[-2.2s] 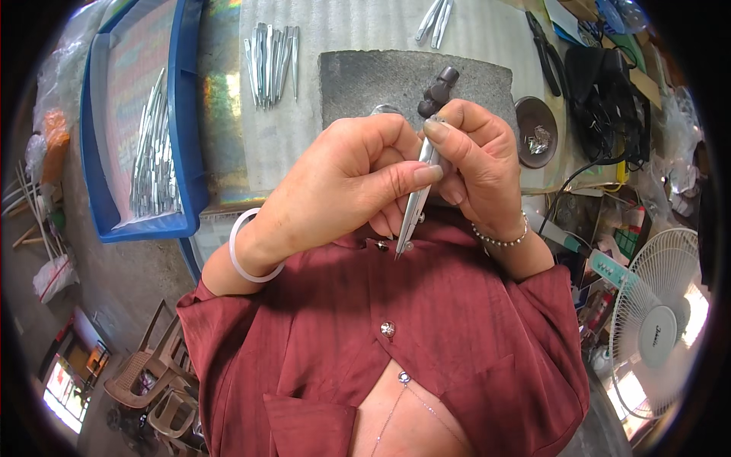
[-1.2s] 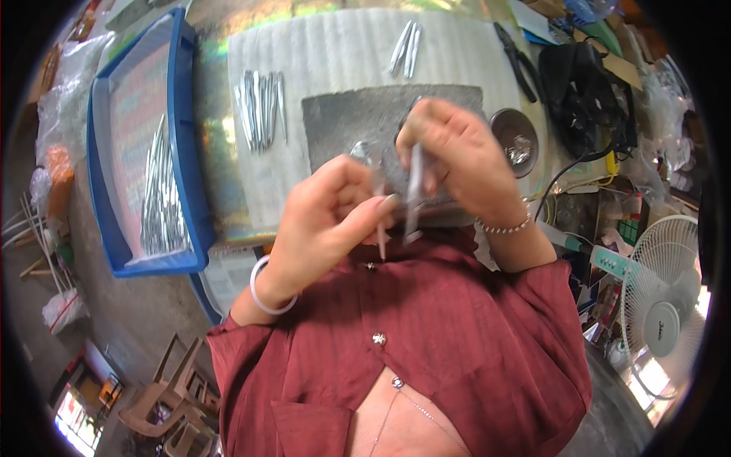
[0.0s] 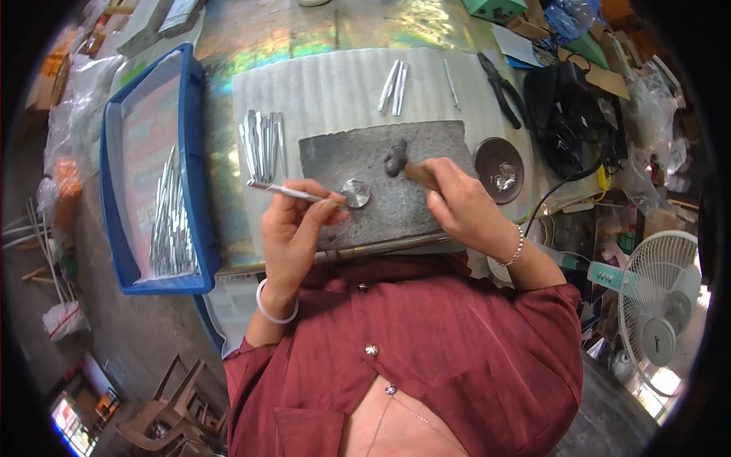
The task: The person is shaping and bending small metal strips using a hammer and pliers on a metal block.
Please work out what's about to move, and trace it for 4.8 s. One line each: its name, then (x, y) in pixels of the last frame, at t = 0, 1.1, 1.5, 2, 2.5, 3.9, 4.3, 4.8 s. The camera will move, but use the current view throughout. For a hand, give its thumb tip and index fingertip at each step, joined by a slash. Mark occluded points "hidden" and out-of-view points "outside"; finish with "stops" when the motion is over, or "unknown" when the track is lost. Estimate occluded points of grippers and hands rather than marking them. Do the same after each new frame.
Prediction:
ball-peen hammer with wooden handle: (425, 178) (416, 193) (407, 199) (408, 198) (408, 198) hidden hidden hidden
pointed silver metal strip: (295, 193) (314, 193) (308, 194) (305, 191) (308, 192) hidden hidden hidden
left hand: (329, 202)/(325, 191) (339, 197)/(339, 192) (333, 196)/(333, 192) (333, 197)/(333, 191) (336, 197)/(336, 191) (364, 209)/(363, 193) (376, 181)/(380, 166) (338, 214)/(351, 202)
right hand: (433, 193)/(426, 169) (423, 214)/(414, 190) (416, 218)/(405, 194) (416, 219)/(406, 195) (414, 216)/(404, 193) (336, 245)/(337, 229) (331, 240)/(349, 218) (393, 241)/(384, 198)

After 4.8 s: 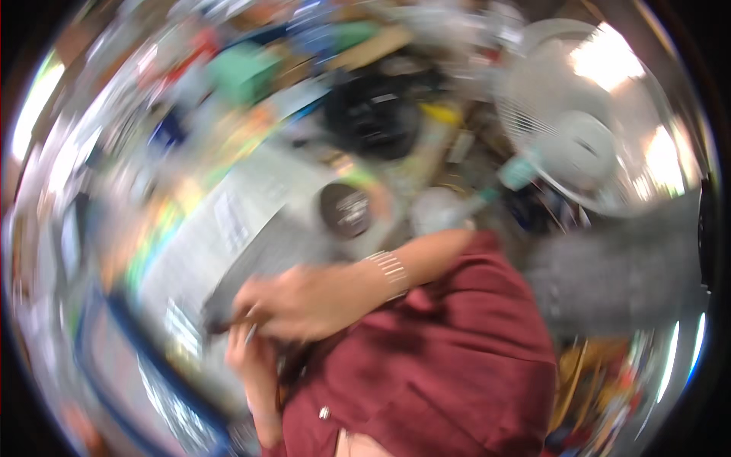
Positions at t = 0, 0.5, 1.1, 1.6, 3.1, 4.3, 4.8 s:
ball-peen hammer with wooden handle: hidden (291, 311) (282, 322) (275, 328) (274, 271) stops
pointed silver metal strip: hidden (274, 315) (274, 314) (274, 313) (236, 332) (264, 326) (267, 323)
silver metal strip with small screw: (269, 181) (269, 181) (269, 181) (269, 181) (269, 181) (272, 315) (279, 312)
left hand: (263, 332)/(264, 319) (270, 318)/(266, 313) (266, 321)/(267, 311) (268, 321)/(267, 311) (254, 335)/(246, 322) (279, 337)/(271, 329) (284, 334)/(274, 325)
right hand: (279, 331)/(252, 312) (328, 318)/(275, 307) (320, 315)/(268, 308) (324, 310)/(273, 302) (275, 165)/(278, 151) (264, 325)/(260, 317) (267, 325)/(267, 316)

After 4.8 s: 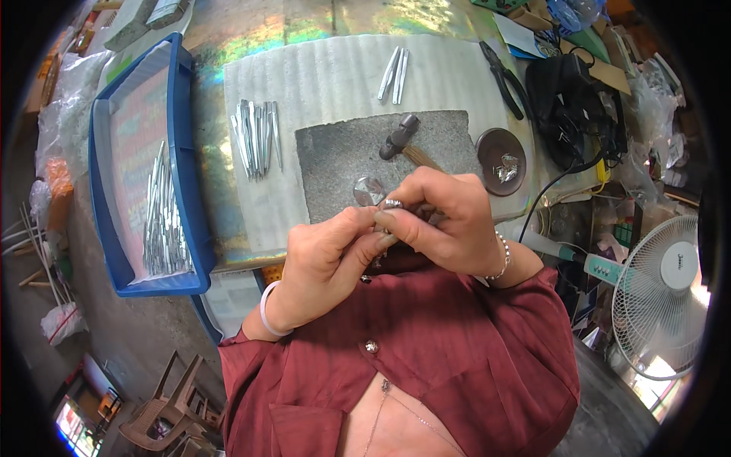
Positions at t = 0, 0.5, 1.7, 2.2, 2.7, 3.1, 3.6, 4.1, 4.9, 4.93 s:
pointed silver metal strip: (383, 213) (379, 229) (385, 246) (386, 240) (388, 237) (381, 228) (322, 200) (306, 202) (326, 223) (325, 222)
silver metal strip with small screw: (393, 207) (385, 229) (388, 245) (389, 240) (395, 236) (388, 228) (348, 196) (348, 221) (356, 243) (356, 242)
left hand: (387, 236)/(386, 219) (383, 203)/(386, 215) (392, 210)/(385, 224) (400, 221)/(387, 225) (402, 220)/(390, 223) (387, 207)/(384, 216) (328, 202)/(328, 185) (333, 202)/(337, 202) (355, 235)/(361, 232) (354, 233)/(360, 231)
right hand: (386, 217)/(395, 207) (381, 175)/(393, 188) (399, 180)/(404, 198) (401, 181)/(397, 195) (407, 176)/(397, 188) (396, 170)/(396, 186) (398, 175)/(394, 176) (373, 228)/(368, 235) (362, 249)/(346, 252) (363, 248)/(348, 253)

